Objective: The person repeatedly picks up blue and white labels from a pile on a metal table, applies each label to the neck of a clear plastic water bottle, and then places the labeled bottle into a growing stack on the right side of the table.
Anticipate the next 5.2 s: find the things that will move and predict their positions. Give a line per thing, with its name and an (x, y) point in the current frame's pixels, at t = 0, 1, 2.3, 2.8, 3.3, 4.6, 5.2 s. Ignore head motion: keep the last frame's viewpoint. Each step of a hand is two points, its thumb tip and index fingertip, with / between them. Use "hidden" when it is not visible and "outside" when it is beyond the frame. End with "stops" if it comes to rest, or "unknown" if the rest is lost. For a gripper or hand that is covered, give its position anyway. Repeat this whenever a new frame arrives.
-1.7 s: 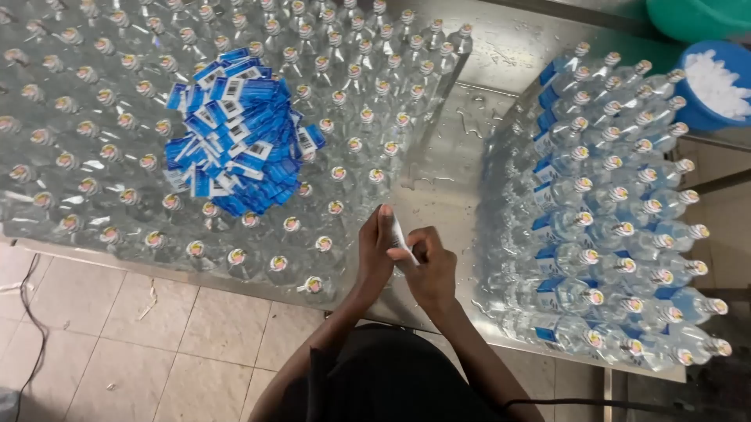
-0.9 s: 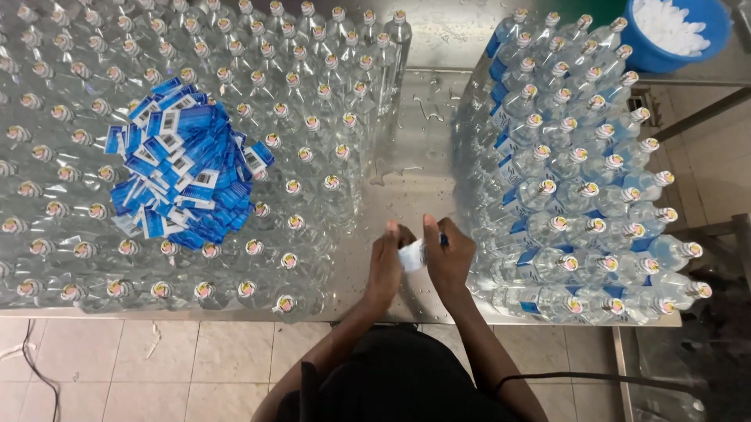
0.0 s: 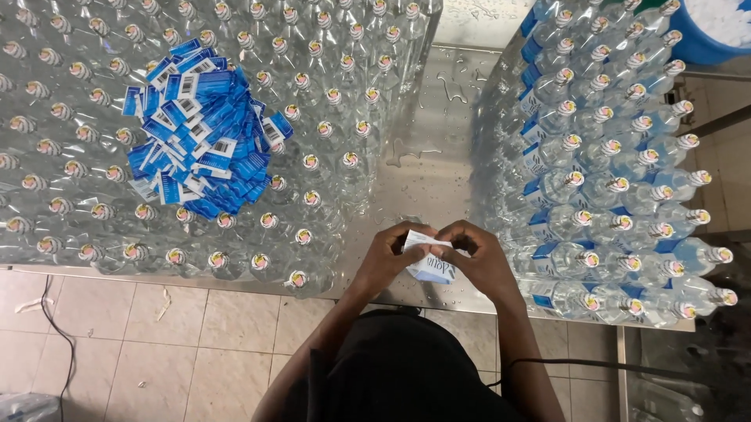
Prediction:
blue and white sleeve label: (431, 258) (416, 247) (407, 234) (405, 230) (405, 232) stops
left hand: (428, 246)/(431, 231) (388, 228)/(404, 226) (413, 251)/(396, 211) stops
right hand: (432, 250)/(437, 243) (441, 232)/(436, 243) (437, 231)/(438, 214) (425, 242)/(429, 222) (432, 236)/(424, 241) (416, 244)/(423, 219) (431, 247)/(429, 219)

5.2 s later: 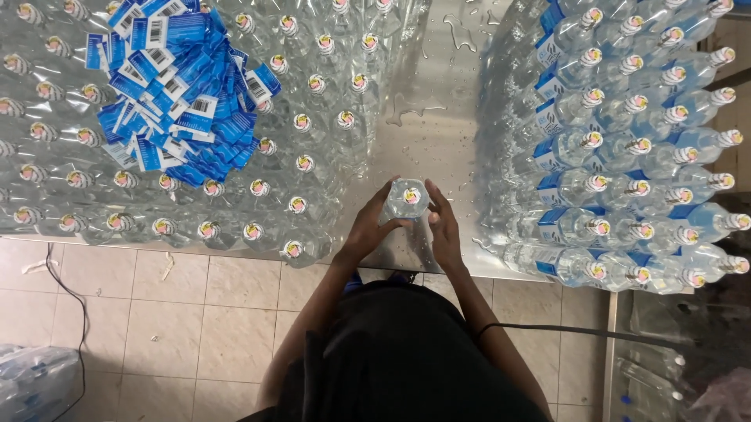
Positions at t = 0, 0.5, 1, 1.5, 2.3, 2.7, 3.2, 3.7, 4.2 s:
blue and white sleeve label: (406, 202) (406, 204) (407, 206) (407, 204) (406, 208) (405, 211) (404, 210) (397, 213) (397, 216)
left hand: (413, 221)/(394, 176) (412, 221)/(394, 177) (414, 222)/(396, 179) (419, 223)/(396, 178) (417, 226)/(395, 177) (410, 227)/(395, 181) (409, 227)/(396, 181) (403, 232)/(384, 184) (379, 206)/(387, 193)
right hand: (433, 213)/(431, 183) (410, 222)/(426, 188) (426, 212)/(429, 204) (431, 208)/(429, 202) (414, 218)/(424, 186) (408, 222)/(427, 180) (408, 224)/(426, 188) (408, 226)/(432, 205) (420, 218)/(423, 215)

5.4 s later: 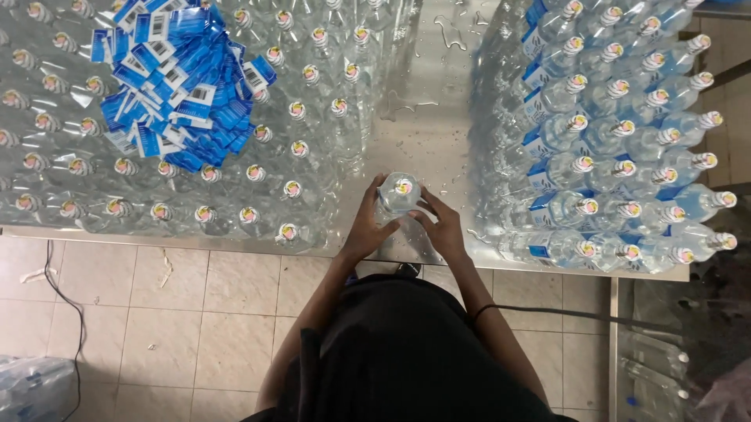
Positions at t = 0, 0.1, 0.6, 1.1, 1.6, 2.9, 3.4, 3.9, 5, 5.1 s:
clear plastic water bottle: (400, 193) (399, 193) (398, 194) (398, 197) (392, 195) (475, 47) outside outside stops
blue and white sleeve label: (397, 200) (397, 200) (397, 202) (394, 204) (382, 199) (477, 43) outside outside stops
clear plastic water bottle: hidden hidden hidden hidden hidden outside outside outside (418, 172) (417, 173)
left hand: (402, 222)/(380, 175) (412, 216)/(385, 175) (409, 214)/(385, 174) (373, 193)/(379, 182) (372, 188)/(374, 182) (368, 249)/(377, 245) unknown
right hand: (410, 214)/(421, 186) (410, 212)/(419, 186) (409, 212)/(419, 187) (422, 201)/(421, 182) (388, 194)/(399, 178) (485, 24)/(491, 17) outside outside (418, 157)/(434, 151) (414, 157)/(434, 151)

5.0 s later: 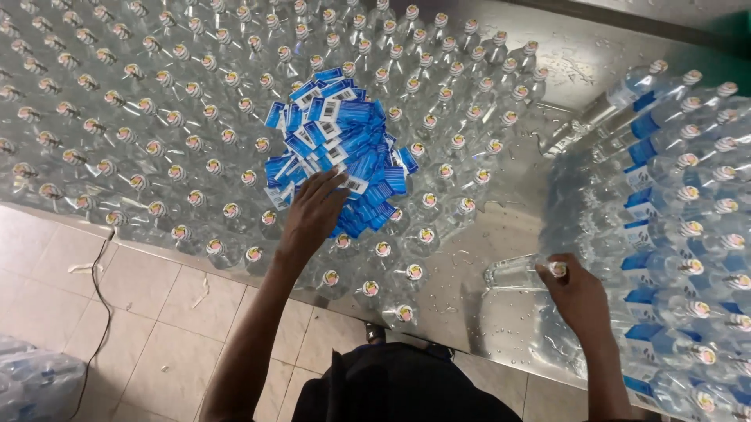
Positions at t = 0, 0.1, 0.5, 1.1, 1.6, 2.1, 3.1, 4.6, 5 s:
clear plastic water bottle: (523, 274) (524, 276) (541, 271) stops
blue and white sleeve label: (349, 184) (354, 192) (499, 264) (556, 309) (597, 326) (580, 333) (579, 272) (569, 277) (562, 281)
left hand: (343, 199)/(349, 192) (348, 201)/(348, 194) (464, 261)/(459, 246) (531, 286)/(543, 309) (562, 310)/(546, 289) (561, 311)/(553, 307) (561, 268)/(539, 246) (551, 268)/(544, 249) (542, 271)/(537, 251)
right hand: (540, 267)/(552, 262) (538, 267)/(553, 263) (523, 260)/(514, 237) (539, 294)/(544, 305) (583, 308)/(595, 298) (579, 328)/(571, 314) (584, 267)/(577, 272) (560, 292)/(566, 281) (545, 294)/(560, 284)

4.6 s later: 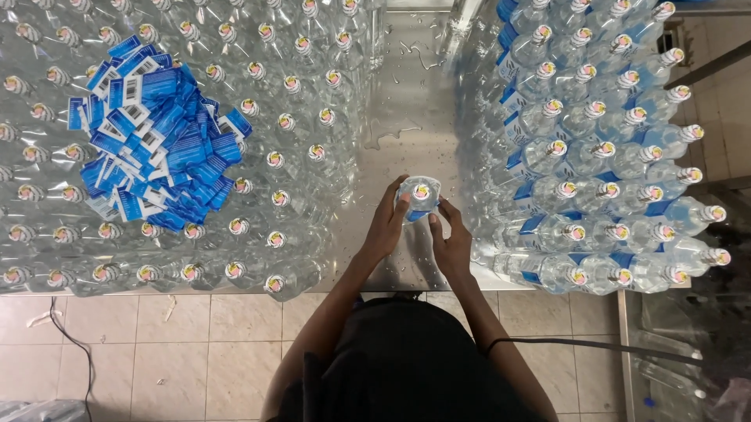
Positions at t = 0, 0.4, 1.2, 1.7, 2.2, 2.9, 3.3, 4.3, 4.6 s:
clear plastic water bottle: (419, 197) (418, 199) (417, 200) (416, 201) (414, 195) (473, 18) stops
blue and white sleeve label: (419, 202) (416, 206) (415, 208) (412, 207) (410, 195) (475, 16) (478, 7) stops
clear plastic water bottle: (368, 12) (368, 12) (368, 12) (368, 12) (368, 12) (368, 12) (368, 12) (404, 127) (396, 209)
left hand: (405, 196)/(406, 176) (403, 201)/(405, 180) (391, 197)/(400, 183) (391, 192)/(395, 186) (388, 186)/(390, 179) (314, 318)/(318, 310) (268, 330)/(275, 325) (200, 179)/(182, 152) (163, 180)/(141, 169)
right hand: (431, 216)/(441, 202) (422, 221)/(438, 206) (421, 223)/(437, 206) (423, 221)/(438, 205) (415, 191)/(423, 176) outside outside (413, 100)/(431, 93) (400, 197)/(417, 189)

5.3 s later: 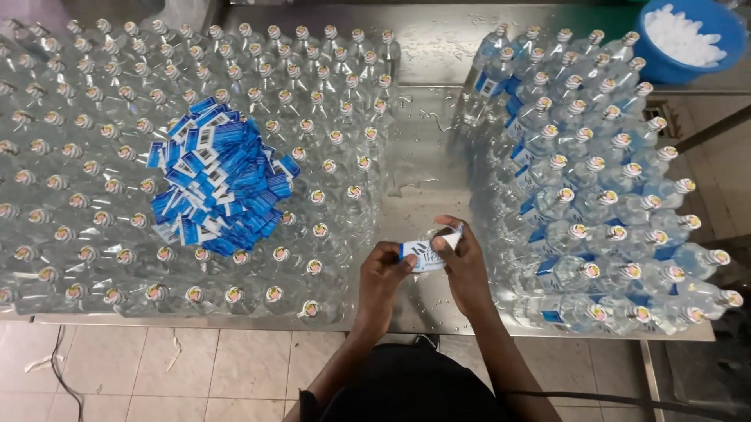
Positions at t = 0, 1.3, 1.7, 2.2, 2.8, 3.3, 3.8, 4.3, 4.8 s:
blue and white sleeve label: (429, 252) (452, 262) (453, 264) (453, 274) (447, 272) (438, 237) stops
left hand: (414, 255)/(410, 250) (442, 256)/(433, 243) (457, 257)/(444, 252) (441, 272)/(441, 254) (417, 242)/(435, 236) (421, 223)/(423, 214) (435, 246)/(434, 228) (423, 238)/(428, 220) (417, 232)/(427, 217)
right hand: (438, 241)/(436, 227) (452, 251)/(464, 239) (458, 264)/(464, 246) (472, 276)/(474, 269) (455, 302)/(459, 303) (458, 267)/(457, 262) (442, 262)/(442, 259) (449, 265)/(445, 257) (444, 263)/(444, 240)

